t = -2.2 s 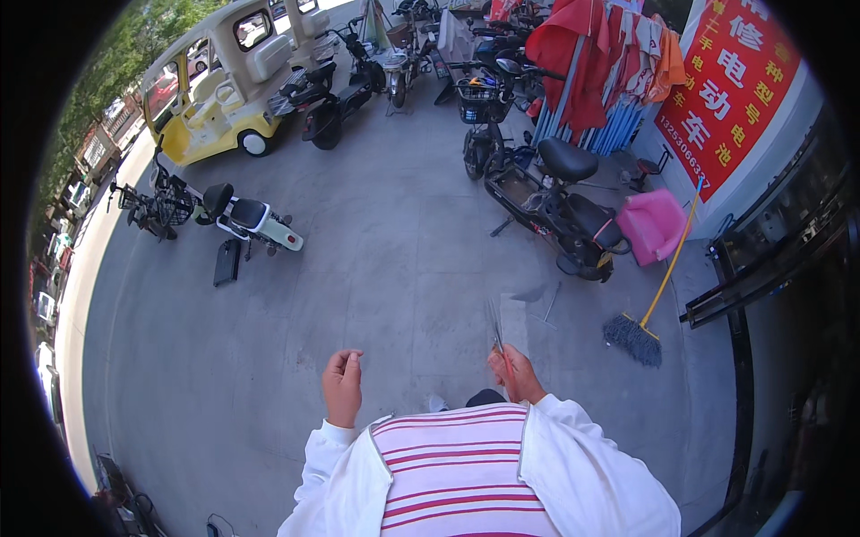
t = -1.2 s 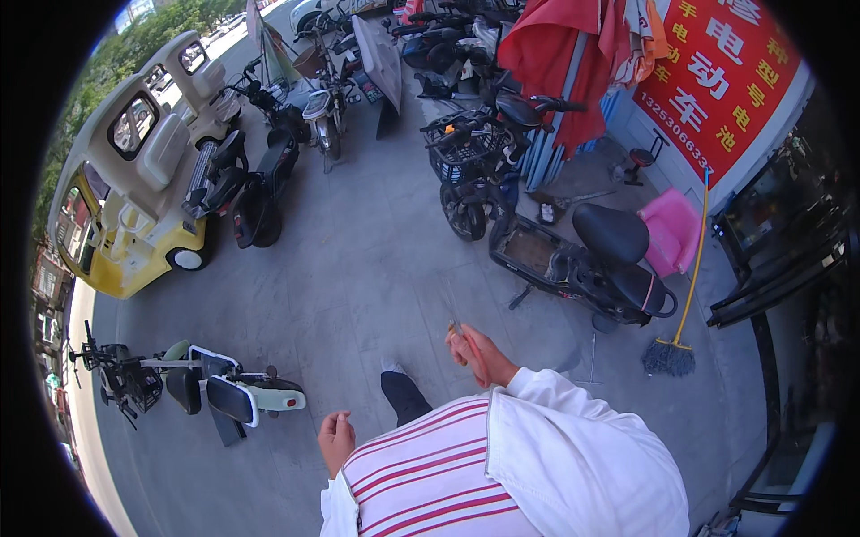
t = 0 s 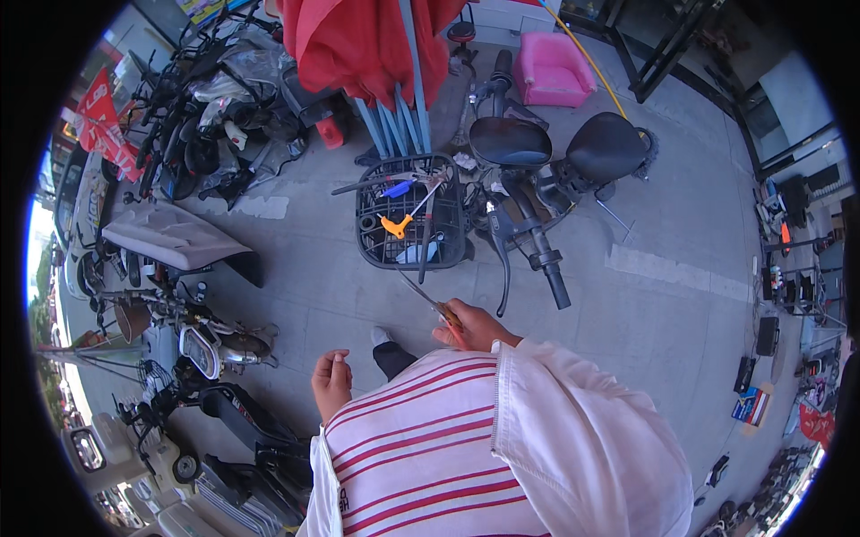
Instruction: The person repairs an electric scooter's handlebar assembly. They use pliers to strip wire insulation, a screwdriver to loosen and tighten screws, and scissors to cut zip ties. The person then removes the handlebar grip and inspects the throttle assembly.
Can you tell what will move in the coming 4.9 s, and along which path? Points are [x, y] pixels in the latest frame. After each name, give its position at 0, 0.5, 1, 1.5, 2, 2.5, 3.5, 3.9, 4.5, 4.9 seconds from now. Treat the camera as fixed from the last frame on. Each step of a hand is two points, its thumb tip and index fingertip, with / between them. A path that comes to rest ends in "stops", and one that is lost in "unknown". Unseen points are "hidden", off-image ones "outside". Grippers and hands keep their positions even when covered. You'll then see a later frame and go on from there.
scissors with red and orange handles: [441, 311] [442, 295] [473, 302] [475, 297] [465, 270] [469, 261] [450, 293] [496, 394] [567, 266] [548, 386]
small black throttle switch housing: [544, 259] [544, 259] [544, 259] [544, 259] [544, 259] [544, 259] [544, 259] [544, 259] [553, 273] [512, 354]
left hand: [338, 354]/[348, 354] [337, 237]/[346, 241] [490, 217]/[503, 214] [494, 232]/[498, 233] [490, 232]/[492, 234] [491, 232]/[492, 236] [487, 235]/[483, 240] [491, 251]/[496, 258] [535, 272]/[546, 276] [511, 331]/[516, 339]
right hand: [434, 334]/[446, 319] [432, 294]/[426, 312] [466, 298]/[450, 312] [467, 283]/[456, 306] [459, 255]/[442, 281] [465, 247]/[443, 271] [446, 282]/[425, 306] [483, 368]/[480, 385] [552, 279]/[575, 283] [521, 376]/[534, 375]

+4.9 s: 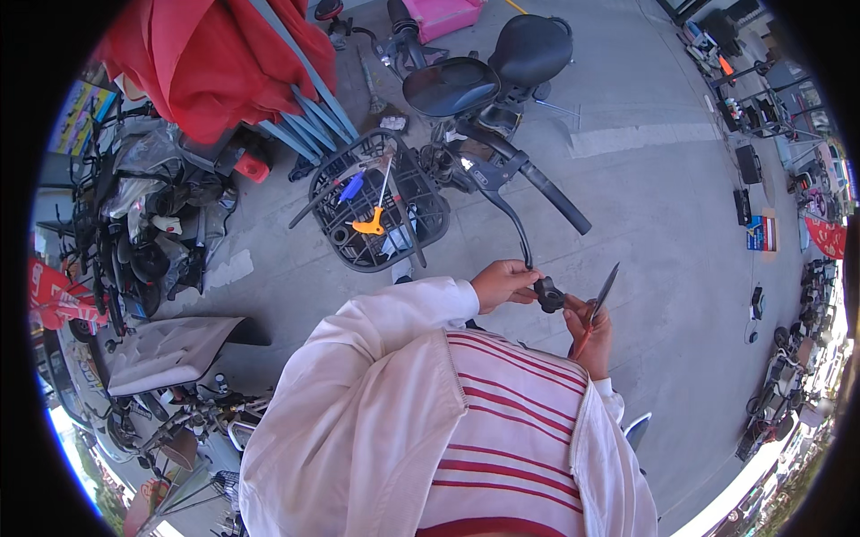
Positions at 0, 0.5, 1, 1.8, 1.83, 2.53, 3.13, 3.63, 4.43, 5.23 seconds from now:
scissors with red and orange handles: [595, 309] [521, 302] [492, 308] [484, 304] [484, 304] [479, 293] [479, 295] [481, 295] [486, 298] [550, 320]
small black throttle switch housing: [548, 294] [351, 220] [367, 221] [366, 213] [366, 213] [366, 213] stops
left hand: [536, 272]/[543, 276] [337, 208]/[340, 212] [362, 192]/[368, 205] [370, 199]/[376, 204] [370, 199]/[375, 204] [361, 195]/[365, 202] [353, 184]/[362, 200] [350, 188]/[358, 199] [350, 189]/[350, 186] [454, 161]/[466, 162]
right hand: [567, 311]/[578, 304] [499, 302]/[508, 302] [469, 310]/[481, 315] [462, 306]/[474, 312] [462, 305]/[474, 311] [458, 298]/[469, 303] [460, 302]/[472, 310] [462, 302]/[473, 311] [466, 299]/[482, 309] [524, 313]/[536, 325]

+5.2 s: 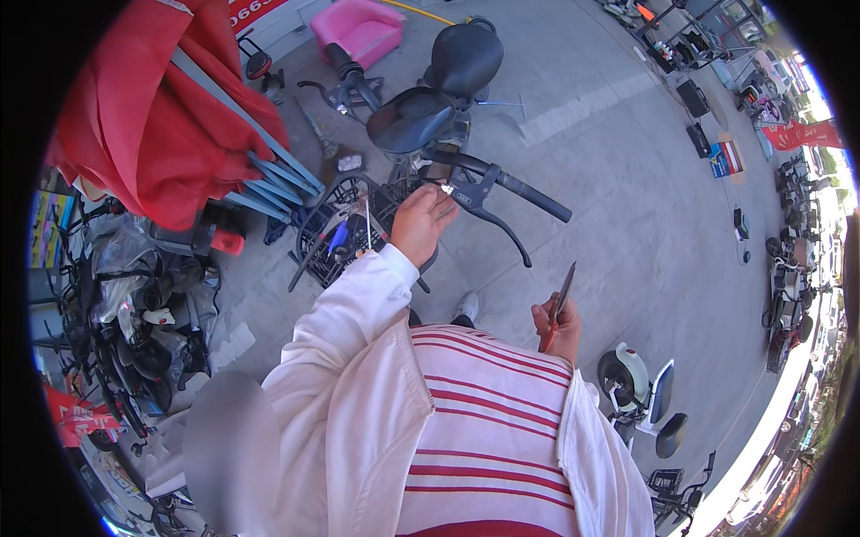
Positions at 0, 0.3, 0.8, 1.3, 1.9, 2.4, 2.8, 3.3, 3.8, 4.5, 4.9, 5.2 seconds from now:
scissors with red and orange handles: [558, 306] [559, 296] [557, 273] [554, 247] [557, 245] [556, 244] [555, 237] [551, 234] [554, 237] [554, 243] [548, 234] [545, 235]
black brake lever: [482, 213] [482, 213] [482, 213] [482, 215] [478, 215] [466, 216] [467, 217] [463, 223] [466, 223] [468, 223] stops
left hand: [430, 190]/[441, 187] [418, 189]/[419, 182] [432, 188]/[431, 182] [447, 176]/[460, 183] [456, 174]/[461, 186] [441, 171]/[461, 181] [455, 190]/[466, 182] [458, 186]/[470, 178] [458, 182]/[464, 178] [446, 174]/[458, 177] [455, 171]/[460, 173] [447, 170]/[453, 175]
right hand: [533, 307]/[547, 314] [534, 298]/[547, 304] [536, 271]/[549, 268] [530, 258]/[541, 262] [532, 256]/[542, 263] [531, 256]/[544, 261] [534, 256]/[547, 254] [540, 245]/[542, 254] [540, 250]/[543, 259] [536, 254]/[541, 260] [525, 254]/[536, 256] [522, 256]/[533, 256]

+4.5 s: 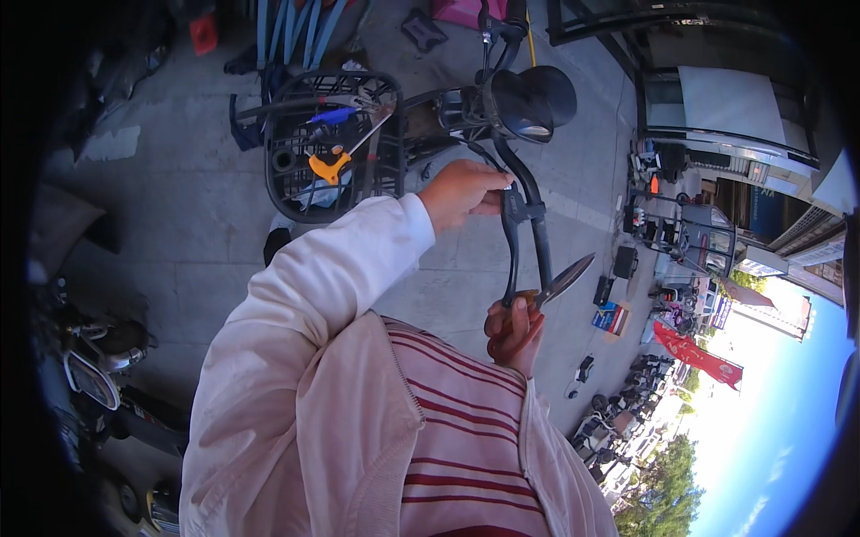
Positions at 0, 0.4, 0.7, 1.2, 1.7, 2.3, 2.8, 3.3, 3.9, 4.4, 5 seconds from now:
scissors with red and orange handles: [540, 299] [537, 288] stops
left hand: [509, 174]/[510, 184] [508, 176]/[506, 180] [506, 170]/[503, 177] [499, 184]/[500, 185] [492, 185]/[502, 184] [508, 176]/[502, 183] [494, 173]/[497, 182] [498, 189]/[506, 187] [509, 177]/[505, 186] [499, 173]/[500, 181] [498, 188]/[508, 190]
right hand: [522, 297]/[513, 302] [507, 289]/[512, 296] stops

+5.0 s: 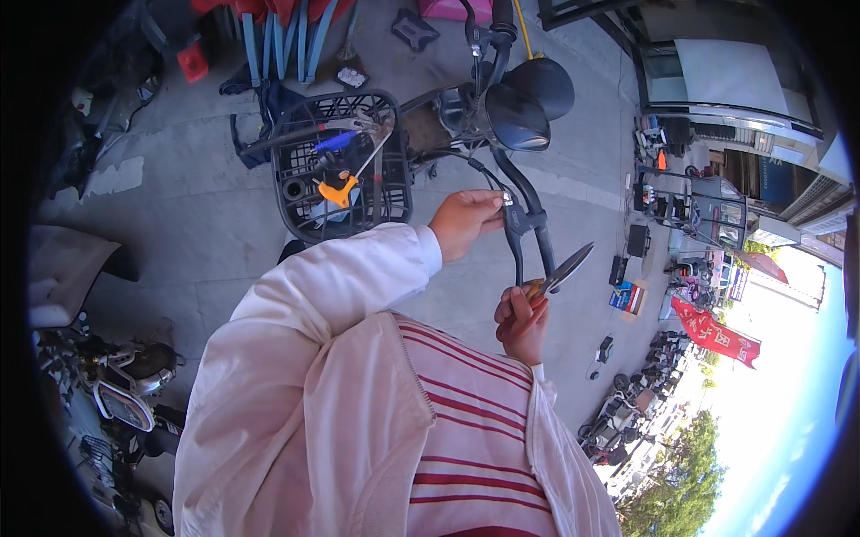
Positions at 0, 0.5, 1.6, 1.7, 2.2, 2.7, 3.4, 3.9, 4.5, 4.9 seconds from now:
scissors with red and orange handles: [544, 287] [545, 287] [544, 286] [545, 285] [550, 298] [546, 233] [532, 238] [539, 253] [527, 246] [542, 247]
thin black cable: [481, 168] [483, 170] [482, 168] [481, 167] [481, 169] [490, 181] [488, 193] stops
left hand: [500, 199]/[510, 199] [509, 190]/[512, 198] [501, 198]/[506, 200] [501, 198]/[507, 200] [491, 191]/[490, 187] [487, 191]/[494, 183] [477, 191]/[488, 189] [485, 195]/[490, 186] [487, 196]/[492, 188] [482, 188]/[491, 185]
right hand: [516, 288]/[522, 294] [518, 288]/[522, 297] [515, 288]/[521, 294] [515, 289]/[521, 294] [534, 289]/[533, 299] [530, 241]/[556, 245] [525, 245]/[549, 254] [509, 268]/[554, 259] [526, 257]/[543, 253] [530, 249]/[537, 252]

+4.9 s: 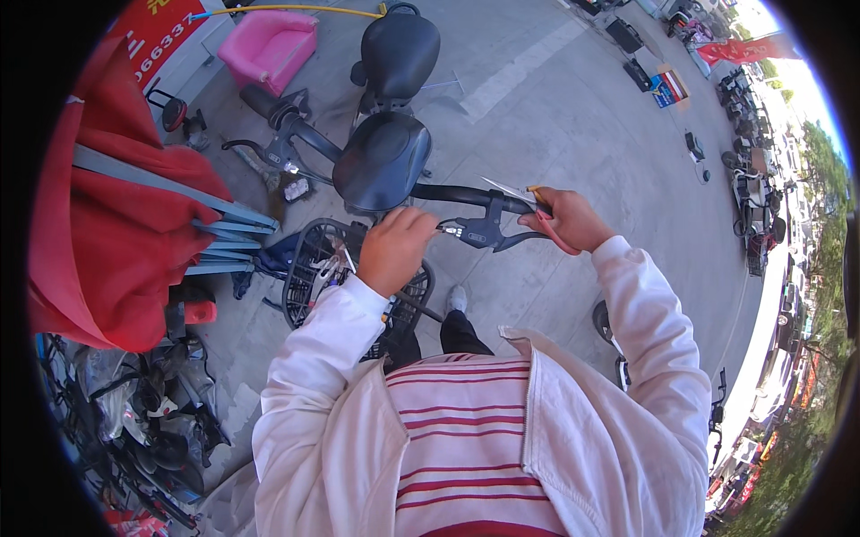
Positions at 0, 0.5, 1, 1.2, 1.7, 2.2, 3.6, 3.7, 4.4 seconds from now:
scissors with red and orange handles: [533, 204] [540, 206] [560, 186] [604, 216] [579, 224] [574, 227] [527, 247] [526, 248] [535, 239]
thin black cable: [437, 228] [443, 256] [456, 245] [456, 248] [461, 244] [463, 242] hidden hidden [432, 251]
left hand: [430, 234]/[432, 225] [434, 251]/[440, 239] [456, 252]/[454, 248] [456, 252]/[454, 249] [465, 254]/[462, 250] [466, 245]/[466, 248] [473, 251]/[463, 247] [473, 252]/[464, 247] [427, 249]/[434, 255]
right hand: [522, 223]/[535, 209] [525, 220]/[536, 207] [538, 200]/[555, 190] [571, 215]/[590, 214] [560, 229]/[564, 227] [555, 229]/[552, 232] [503, 241]/[491, 248] [501, 238]/[489, 246] [509, 241]/[498, 246]

